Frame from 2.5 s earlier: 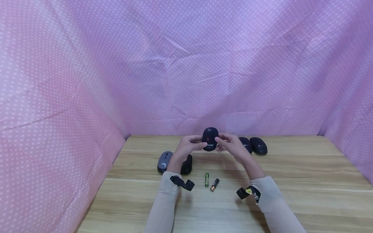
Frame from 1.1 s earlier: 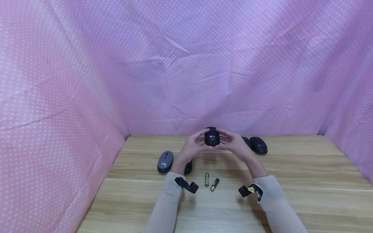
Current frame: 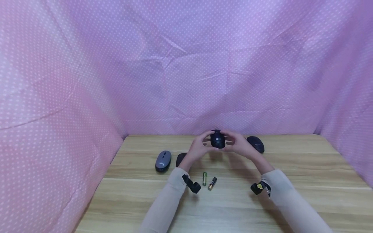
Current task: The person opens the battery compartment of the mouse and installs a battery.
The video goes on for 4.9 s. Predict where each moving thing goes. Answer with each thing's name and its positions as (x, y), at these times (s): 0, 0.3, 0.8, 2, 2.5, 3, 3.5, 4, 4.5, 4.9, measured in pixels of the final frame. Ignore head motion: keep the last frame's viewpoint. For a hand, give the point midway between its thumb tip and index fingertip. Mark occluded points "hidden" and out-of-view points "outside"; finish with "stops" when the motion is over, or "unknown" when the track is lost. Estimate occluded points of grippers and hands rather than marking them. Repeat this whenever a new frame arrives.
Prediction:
black wireless mouse: (217, 139) (219, 142) (219, 146) (220, 149) stops
left hand: (216, 141) (217, 143) (218, 147) (219, 150) (219, 150) (219, 150) (219, 150) (225, 145) (234, 147) (236, 148)
right hand: (221, 141) (221, 144) (222, 147) (223, 150) (223, 151) (223, 151) (223, 151) (236, 139) (243, 143) (243, 145)

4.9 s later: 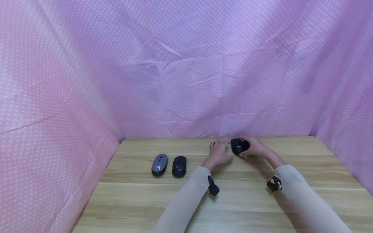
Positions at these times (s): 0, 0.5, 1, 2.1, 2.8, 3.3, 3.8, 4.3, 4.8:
black wireless mouse with white labels underneath: (238, 146) (239, 148) (238, 149) (235, 143) (223, 134) (216, 139) (210, 142) (207, 144) (207, 143)
curved black battery cover: hidden hidden hidden hidden hidden (216, 131) (210, 132) stops
left hand: (232, 150) (233, 151) (234, 152) (233, 145) (220, 135) (213, 136) (206, 134) (202, 136) (202, 135)
right hand: (239, 147) (239, 150) (238, 151) (237, 145) (227, 135) (219, 132) (213, 133) (209, 136) (209, 137)

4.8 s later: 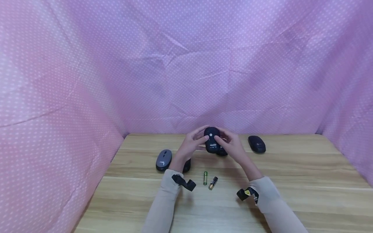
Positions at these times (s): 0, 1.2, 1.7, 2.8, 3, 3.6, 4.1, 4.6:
black wireless mouse with white labels underneath: (212, 140) (213, 139) (212, 144) (201, 142) stops
curved black battery cover: (213, 129) (214, 129) (215, 131) (222, 129) (222, 134) (222, 155) (223, 162) (223, 162)
left hand: (207, 132) (208, 132) (209, 136) (199, 134) (196, 132) stops
right hand: (214, 133) (215, 132) (215, 133) (224, 132) (223, 137) (223, 156) (223, 164) (223, 165)

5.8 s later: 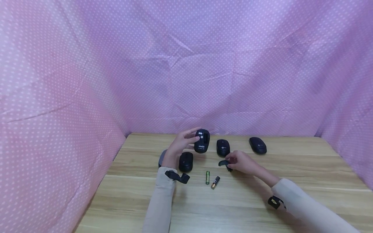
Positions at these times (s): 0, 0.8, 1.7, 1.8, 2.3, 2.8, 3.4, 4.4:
black and gold battery: (216, 183) (216, 183) (216, 182) (216, 182) (216, 182) (217, 175) (217, 150) (217, 139)
right hand: (226, 164) (215, 181) (215, 185) (215, 185) (216, 184) (216, 178) (216, 151) (216, 141)

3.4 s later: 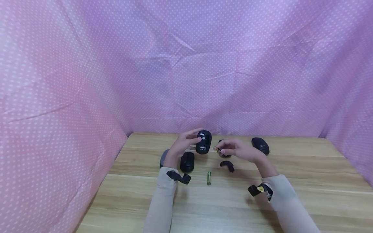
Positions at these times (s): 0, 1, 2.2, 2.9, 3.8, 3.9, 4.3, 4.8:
black wireless mouse with white labels underneath: (203, 142) (206, 143) (209, 146) (210, 146) (210, 143) stops
black and gold battery: (219, 151) (219, 139) (216, 141) stops
left hand: (201, 134) (203, 135) (207, 137) stops
right hand: (218, 151) (218, 141) (215, 139) (214, 138) stops

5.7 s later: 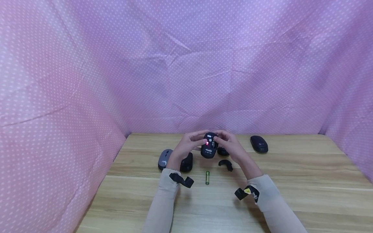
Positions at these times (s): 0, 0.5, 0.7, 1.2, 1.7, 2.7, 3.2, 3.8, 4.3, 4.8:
curved black battery cover: (227, 163) (227, 163) (227, 163) (227, 163) (227, 163) (227, 163) (225, 164) (224, 168) (223, 170) (220, 163)
right hand: (213, 136) (213, 137) (213, 137) (211, 138) (213, 139) (222, 156) (225, 166) (224, 169) (225, 172) (219, 167)

